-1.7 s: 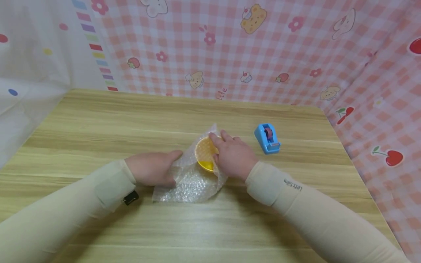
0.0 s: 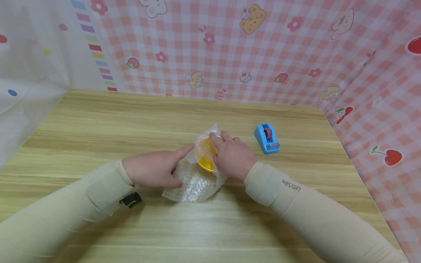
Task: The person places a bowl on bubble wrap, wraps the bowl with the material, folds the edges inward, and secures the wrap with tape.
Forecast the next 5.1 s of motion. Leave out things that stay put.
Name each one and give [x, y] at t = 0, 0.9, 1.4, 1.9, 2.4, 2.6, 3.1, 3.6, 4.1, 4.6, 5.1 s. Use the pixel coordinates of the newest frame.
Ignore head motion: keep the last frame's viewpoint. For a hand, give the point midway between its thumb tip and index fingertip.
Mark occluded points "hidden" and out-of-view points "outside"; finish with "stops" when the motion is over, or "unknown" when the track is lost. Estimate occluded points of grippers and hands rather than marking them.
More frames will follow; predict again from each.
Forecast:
clear bubble wrap sheet: [199, 169] [203, 168] [205, 166] [208, 165] [209, 165] [210, 165] [210, 164] [210, 164] stops
left hand: [189, 162] [198, 160] [204, 162] [207, 163] [209, 161] [209, 160] [208, 157] [209, 158] [210, 159] stops

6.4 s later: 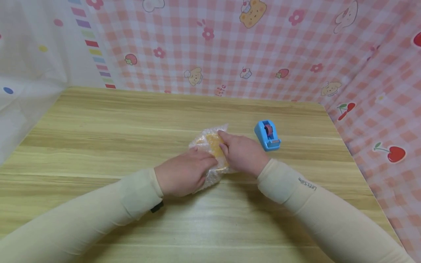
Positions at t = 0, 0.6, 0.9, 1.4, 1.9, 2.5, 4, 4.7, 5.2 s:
right hand: [218, 138] [218, 140] [219, 140] [231, 135] [244, 133] [271, 130] [269, 137] stops

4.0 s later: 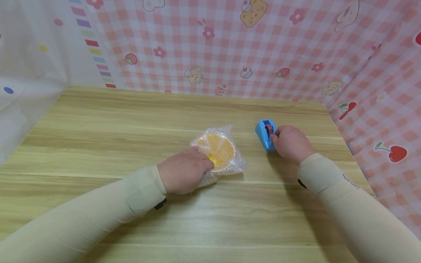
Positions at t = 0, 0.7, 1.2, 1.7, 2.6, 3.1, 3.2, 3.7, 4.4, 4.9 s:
right hand: [269, 137] [269, 136] [269, 137] [268, 136] [265, 138] [266, 138] [266, 139] [267, 140] [267, 142] [270, 147]

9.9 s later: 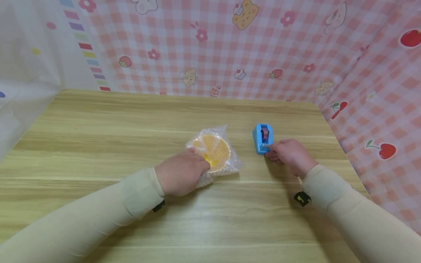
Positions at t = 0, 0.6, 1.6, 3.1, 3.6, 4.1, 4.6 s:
right hand: [265, 148] [264, 149] [265, 152] [260, 160] [251, 156] [236, 155] [222, 149]

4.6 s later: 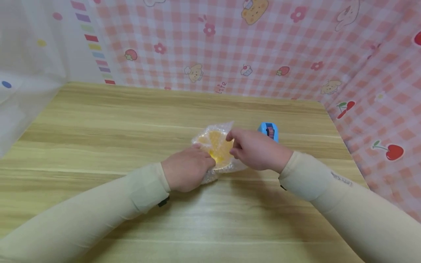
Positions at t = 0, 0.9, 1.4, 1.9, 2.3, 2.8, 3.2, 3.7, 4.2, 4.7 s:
yellow bowl: [217, 149] [216, 149] [215, 148] [213, 148] [213, 147] [212, 142] [212, 141] [212, 141] [210, 142] [214, 147]
clear bubble wrap sheet: [217, 151] [216, 151] [215, 150] [213, 150] [213, 149] [211, 144] [211, 143] [210, 143] [209, 144] [214, 149]
right hand: [228, 146] [221, 151] [218, 153] [217, 155] [218, 158] [215, 157] [214, 156] [213, 155] [217, 148] [217, 139]

